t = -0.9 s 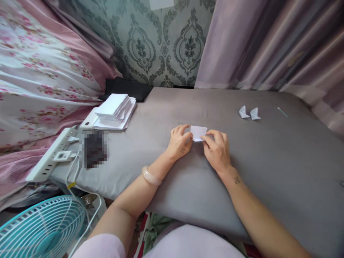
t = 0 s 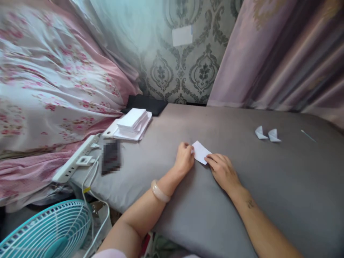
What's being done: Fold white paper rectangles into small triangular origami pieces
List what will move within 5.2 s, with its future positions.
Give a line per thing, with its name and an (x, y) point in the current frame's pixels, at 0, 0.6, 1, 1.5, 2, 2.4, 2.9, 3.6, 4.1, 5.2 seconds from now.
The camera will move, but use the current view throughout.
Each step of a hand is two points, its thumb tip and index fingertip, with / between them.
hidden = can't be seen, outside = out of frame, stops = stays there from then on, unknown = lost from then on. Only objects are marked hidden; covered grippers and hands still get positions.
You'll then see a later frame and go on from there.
left hand: (192, 153)/(195, 149) (195, 159)/(196, 160) (195, 157)/(196, 159) (196, 156)/(195, 157) (195, 156)/(193, 158) (196, 156)/(193, 158) (193, 156)/(199, 153) (194, 153)/(188, 146) (191, 158)/(194, 151) (200, 161)/(201, 163)
right hand: (210, 163)/(203, 160) (207, 159)/(204, 159) (206, 154)/(206, 158) (206, 154)/(208, 157) (206, 154)/(208, 157) (206, 154)/(208, 157) (206, 155)/(211, 159) (195, 164)/(197, 157) (203, 160)/(198, 155) (215, 170)/(204, 165)

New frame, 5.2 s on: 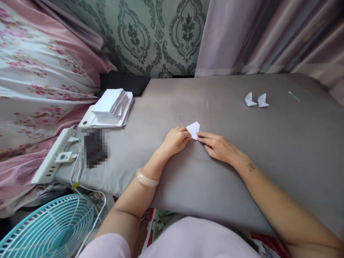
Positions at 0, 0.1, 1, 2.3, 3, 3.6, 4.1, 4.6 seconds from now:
left hand: (190, 137)/(192, 139) (191, 137)/(192, 138) (190, 134)/(189, 134) (188, 132)/(188, 130) (187, 131)/(187, 130) (193, 149)/(192, 137) (181, 140)/(178, 130) (185, 131)/(183, 125)
right hand: (206, 143)/(195, 140) (206, 143)/(195, 140) (209, 142)/(195, 136) (203, 140)/(194, 141) (204, 141)/(192, 140) (203, 141)/(190, 136) (200, 143)/(190, 139) (191, 138)/(190, 140)

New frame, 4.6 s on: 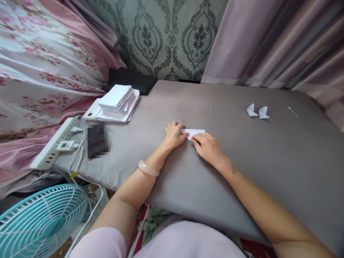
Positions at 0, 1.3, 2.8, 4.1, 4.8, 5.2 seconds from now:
left hand: (187, 134)/(185, 128) (188, 134)/(190, 134) (197, 146)/(192, 137) (183, 132)/(183, 132) (194, 130)/(191, 130) (191, 130)/(191, 128)
right hand: (193, 140)/(191, 142) (193, 139)/(195, 130) (208, 137)/(203, 133) (199, 135)/(197, 130) (203, 132)/(203, 125) (204, 132)/(200, 133)

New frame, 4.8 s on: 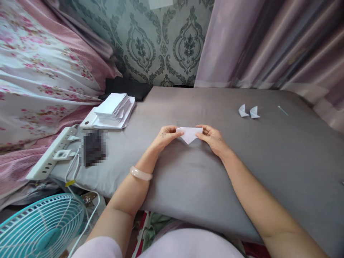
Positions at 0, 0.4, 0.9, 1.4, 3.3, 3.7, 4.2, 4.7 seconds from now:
left hand: (186, 133)/(184, 133) (183, 132)/(184, 131) (183, 139)/(182, 141) (181, 137)/(178, 139) unknown
right hand: (195, 134)/(196, 127) (196, 134)/(193, 135) (196, 141)/(194, 141) (198, 136)/(198, 139) (199, 137)/(199, 140) (198, 137)/(199, 139) (200, 137)/(194, 137) (187, 148)/(185, 141)

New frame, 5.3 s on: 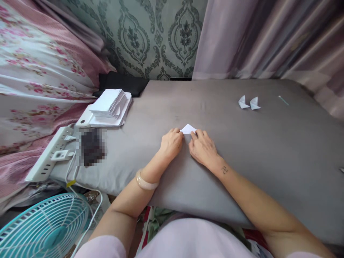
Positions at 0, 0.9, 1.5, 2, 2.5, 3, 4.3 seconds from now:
white folded paper: (188, 130) (193, 117) (188, 110) (181, 111) (181, 112) (182, 113) (186, 125)
left hand: (182, 137)/(182, 140) (184, 121)/(185, 125) (187, 104)/(188, 104) (179, 110)/(181, 107) (180, 110)/(182, 108) (181, 111)/(183, 108) (186, 114)/(187, 112)
right hand: (193, 140)/(191, 135) (202, 112)/(198, 112) (187, 110)/(190, 106) (186, 114)/(180, 111) (184, 115)/(179, 111) (186, 115)/(180, 108) (189, 113)/(185, 114)

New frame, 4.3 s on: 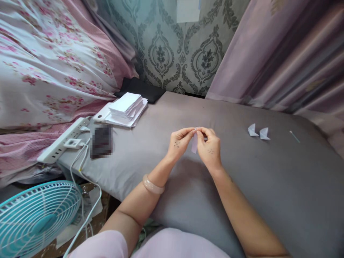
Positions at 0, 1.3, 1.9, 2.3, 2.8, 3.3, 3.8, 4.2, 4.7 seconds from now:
white folded paper: (195, 141) (191, 144) (192, 143) (190, 143) (187, 143) (186, 142) (191, 145) (192, 144) (193, 147)
left hand: (197, 132)/(198, 130) (194, 129)/(194, 129) (194, 130)/(192, 131) (191, 131)/(190, 132) (190, 130)/(189, 131) (191, 128)/(191, 132) (196, 132)/(193, 133) stops
right hand: (200, 131)/(195, 131) (191, 133)/(192, 132) (191, 134)/(194, 130) (190, 135)/(191, 129) (192, 136)/(188, 129) (195, 142)/(188, 129) (197, 131)/(192, 132) (195, 131)/(193, 134) (195, 134)/(193, 136)

